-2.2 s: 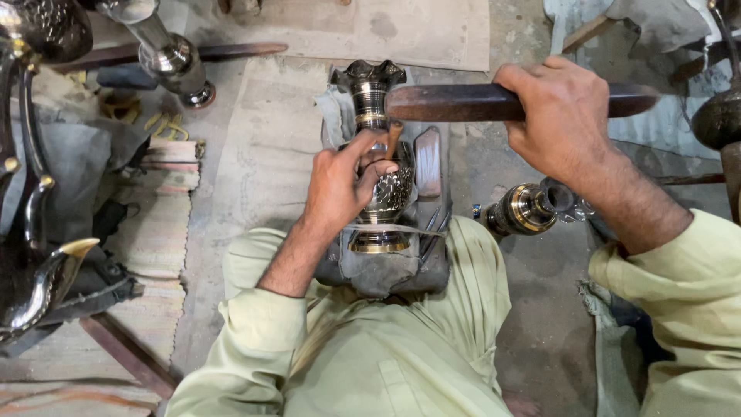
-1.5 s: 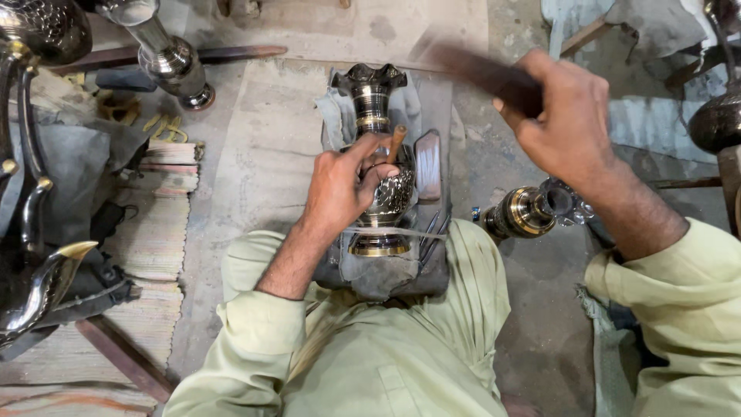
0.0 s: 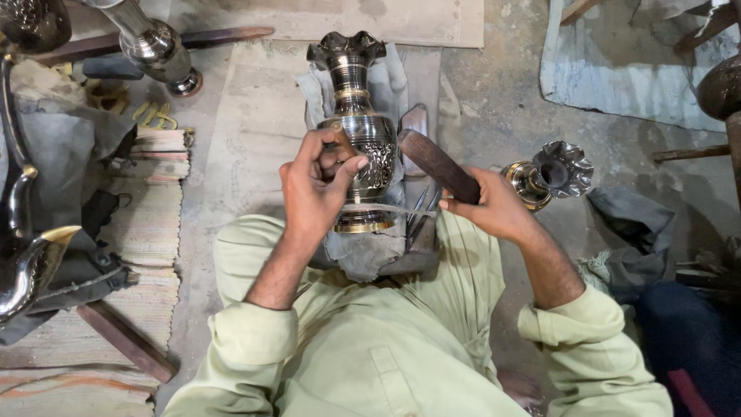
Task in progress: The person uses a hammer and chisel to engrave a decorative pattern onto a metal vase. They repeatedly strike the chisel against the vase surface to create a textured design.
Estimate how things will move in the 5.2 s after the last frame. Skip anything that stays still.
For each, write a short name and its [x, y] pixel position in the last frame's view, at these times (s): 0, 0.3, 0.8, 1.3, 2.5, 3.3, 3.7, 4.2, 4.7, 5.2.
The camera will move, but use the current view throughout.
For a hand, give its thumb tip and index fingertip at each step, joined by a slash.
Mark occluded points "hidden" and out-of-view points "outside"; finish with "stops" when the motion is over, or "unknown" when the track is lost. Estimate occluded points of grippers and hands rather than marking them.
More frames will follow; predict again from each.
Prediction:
dark wooden mallet stick: [457, 181] [460, 135] [460, 74] [449, 70] [456, 78] [463, 83] [459, 77] [468, 96] [487, 105] [484, 100]
small chisel: [345, 151] [341, 153] [338, 159] [339, 161] [345, 152] [343, 155] [344, 156] [336, 145] [369, 146] [373, 146]
left hand: [360, 158]/[341, 138] [357, 156]/[336, 135] [355, 158]/[334, 149] [356, 162]/[333, 143] [359, 165]/[341, 142] [362, 166]/[339, 144] [361, 166]/[340, 144] [351, 157]/[335, 131] [370, 169]/[367, 136] [373, 167]/[369, 138]
right hand: [441, 206]/[448, 194] [456, 151]/[466, 136] [450, 77]/[435, 68] [454, 80]/[440, 61] [463, 97]/[462, 70] [466, 98]/[448, 71] [458, 88]/[451, 60] [468, 113]/[464, 87] [490, 117]/[477, 90] [484, 117]/[486, 87]

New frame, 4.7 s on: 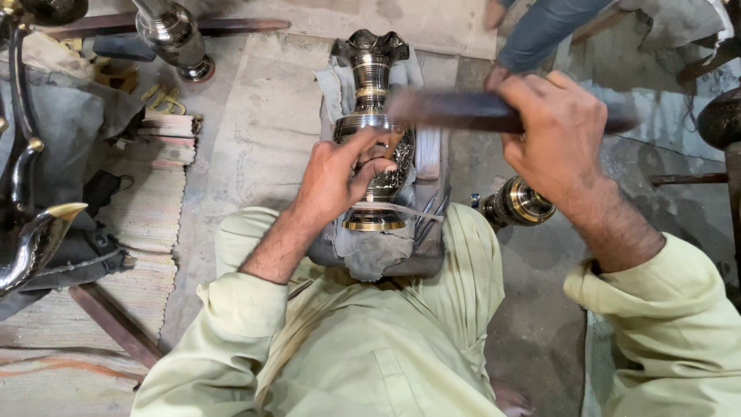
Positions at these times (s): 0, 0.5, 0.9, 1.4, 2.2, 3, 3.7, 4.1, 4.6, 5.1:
dark wooden mallet stick: [512, 114] [509, 108] [513, 116] [519, 135] [516, 147] [526, 163] [528, 144] [523, 153] [526, 159] [493, 223]
small chisel: [390, 145] [394, 145] [396, 145] [399, 151] [407, 160] [413, 165] [409, 157] [409, 161] [410, 167] [433, 236]
engraved metal vase with ruffled rim: [373, 133] [373, 133] [373, 133] [373, 133] [373, 133] [373, 133] [373, 133] [373, 133] [373, 133] [384, 146]
left hand: [390, 168]/[390, 134] [393, 166]/[391, 137] [390, 167]/[394, 135] [391, 169]/[395, 136] [392, 174]/[407, 148] [385, 176]/[414, 156] [399, 174]/[404, 146] [388, 174]/[407, 147] [398, 180]/[412, 152] [423, 245]/[439, 224]
right hand: [512, 125]/[504, 98] [507, 125]/[513, 95] [508, 134]/[521, 109] [515, 144]/[515, 121] [510, 156]/[518, 139] [529, 177]/[530, 152] [523, 152]/[520, 127] [527, 161]/[525, 136] [527, 173]/[526, 139] [481, 220]/[479, 213]

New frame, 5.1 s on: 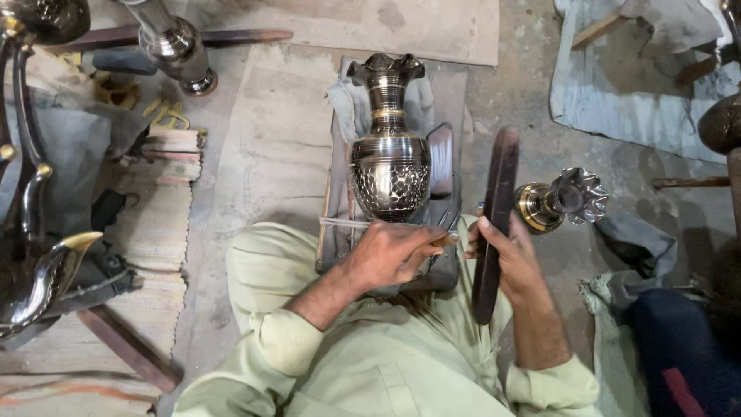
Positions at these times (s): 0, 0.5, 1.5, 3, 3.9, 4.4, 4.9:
dark wooden mallet stick: [496, 226] [458, 257] [481, 215] [520, 92] [525, 80] [493, 76] [529, 89]
small chisel: [438, 242] [454, 228] [352, 153] [368, 160] [371, 160] [376, 157] [382, 153]
left hand: [428, 251]/[444, 230] [437, 247]/[454, 216] [373, 169]/[355, 146] [384, 169]/[364, 148] [387, 171]/[367, 146] [389, 173]/[370, 143] [388, 171]/[372, 143]
right hand: [484, 223]/[481, 216] [443, 250]/[443, 249] [470, 228]/[460, 209] [492, 101]/[465, 76] [505, 99]/[478, 69] [500, 93]/[490, 65] [525, 109]/[496, 77]

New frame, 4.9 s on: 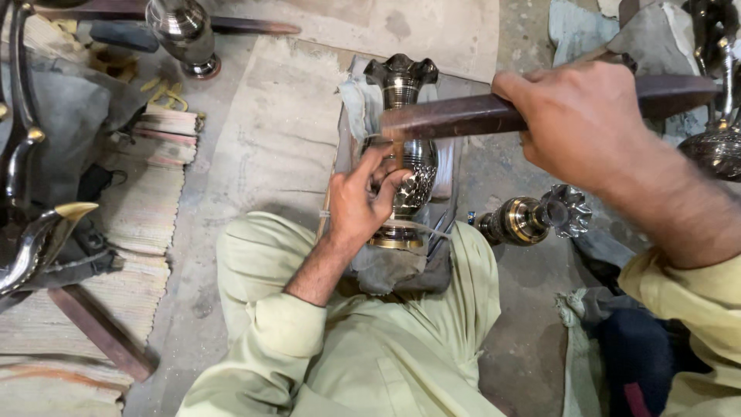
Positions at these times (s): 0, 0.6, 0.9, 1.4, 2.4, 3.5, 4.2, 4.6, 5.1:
dark wooden mallet stick: [544, 109] [531, 111] [561, 129] [486, 259] [471, 272] [485, 160] [493, 132] [495, 137] [528, 142]
small chisel: [397, 156] [398, 158] [391, 165] [465, 253] [431, 212] [373, 178] [369, 180] [373, 184] [378, 181]
left hand: [401, 175]/[389, 146] [401, 175]/[394, 145] [396, 179]/[387, 152] [454, 267]/[462, 247] [438, 237]/[432, 211] [385, 188]/[371, 165] [382, 191]/[368, 170] stops
right hand: [539, 127]/[515, 94] [524, 125]/[518, 99] [537, 134]/[524, 116] [469, 255]/[470, 260] [455, 261]/[457, 265] [472, 171]/[477, 142] [488, 141]/[478, 116] [502, 151]/[492, 126] [508, 153]/[495, 130]

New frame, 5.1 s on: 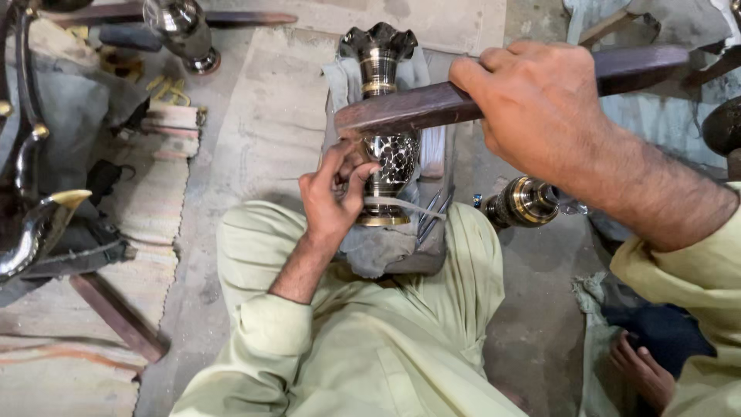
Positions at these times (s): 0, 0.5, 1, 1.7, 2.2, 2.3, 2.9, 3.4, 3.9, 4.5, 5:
dark wooden mallet stick: [507, 93] [476, 93] [496, 107] [468, 96] [480, 90] [514, 96] [469, 85] [482, 96] [469, 95] [494, 90] [472, 95]
small chisel: [360, 151] [361, 154] [360, 159] [359, 162] [361, 159] [363, 156] [364, 164] [363, 160] [358, 159] [361, 163] [361, 166]
left hand: [368, 167]/[353, 141] [367, 166]/[356, 138] [366, 168]/[356, 150] [367, 169]/[353, 152] [366, 169]/[357, 147] [364, 171]/[357, 148] [360, 171]/[358, 149] [357, 175]/[361, 155] [360, 172]/[355, 162] [357, 172]/[356, 155] [354, 175]/[360, 158]
right hand: [487, 108]/[470, 82] [486, 113]/[475, 81] [483, 123]/[473, 93] [477, 117]/[456, 82] [485, 107]/[470, 75] [486, 109]/[473, 79] [477, 111]/[470, 83] [483, 114]/[473, 80] [467, 108]/[456, 72] [472, 101]/[455, 84] [473, 106]/[457, 83]

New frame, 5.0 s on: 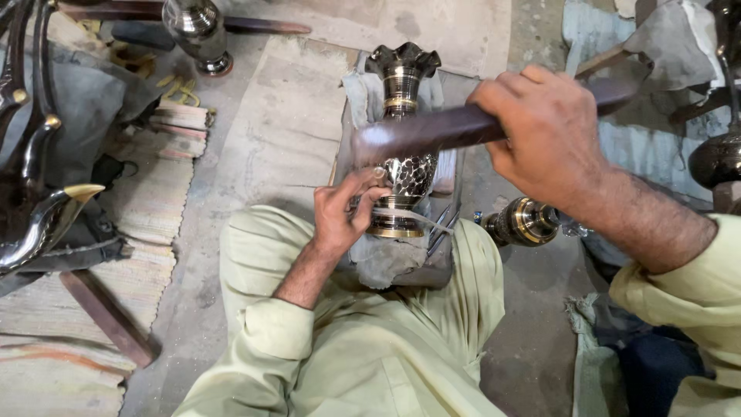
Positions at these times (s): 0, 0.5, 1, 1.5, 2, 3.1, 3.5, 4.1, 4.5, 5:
dark wooden mallet stick: [498, 119] [496, 114] [529, 121] [519, 125] [490, 134] [469, 267] [470, 267] [476, 261] [498, 223] [465, 226]
small chisel: [377, 177] [379, 178] [378, 182] [382, 182] [381, 185] [470, 236] [477, 230] [390, 166] [395, 176] [388, 172]
left hand: [369, 185]/[378, 169] [368, 186]/[377, 169] [366, 187]/[378, 175] [366, 186]/[377, 172] [368, 188]/[380, 180] [439, 250]/[461, 228] [445, 249]/[463, 225] [400, 185]/[390, 159] [405, 189]/[396, 167] [399, 185]/[389, 159]
right hand: [497, 129]/[485, 107] [491, 127]/[487, 112] [503, 135]/[490, 112] [505, 136]/[491, 116] [496, 136]/[483, 120] [454, 257]/[455, 260] [454, 255]/[456, 259] [462, 254]/[457, 248] [482, 238]/[477, 221] [457, 237]/[444, 223]

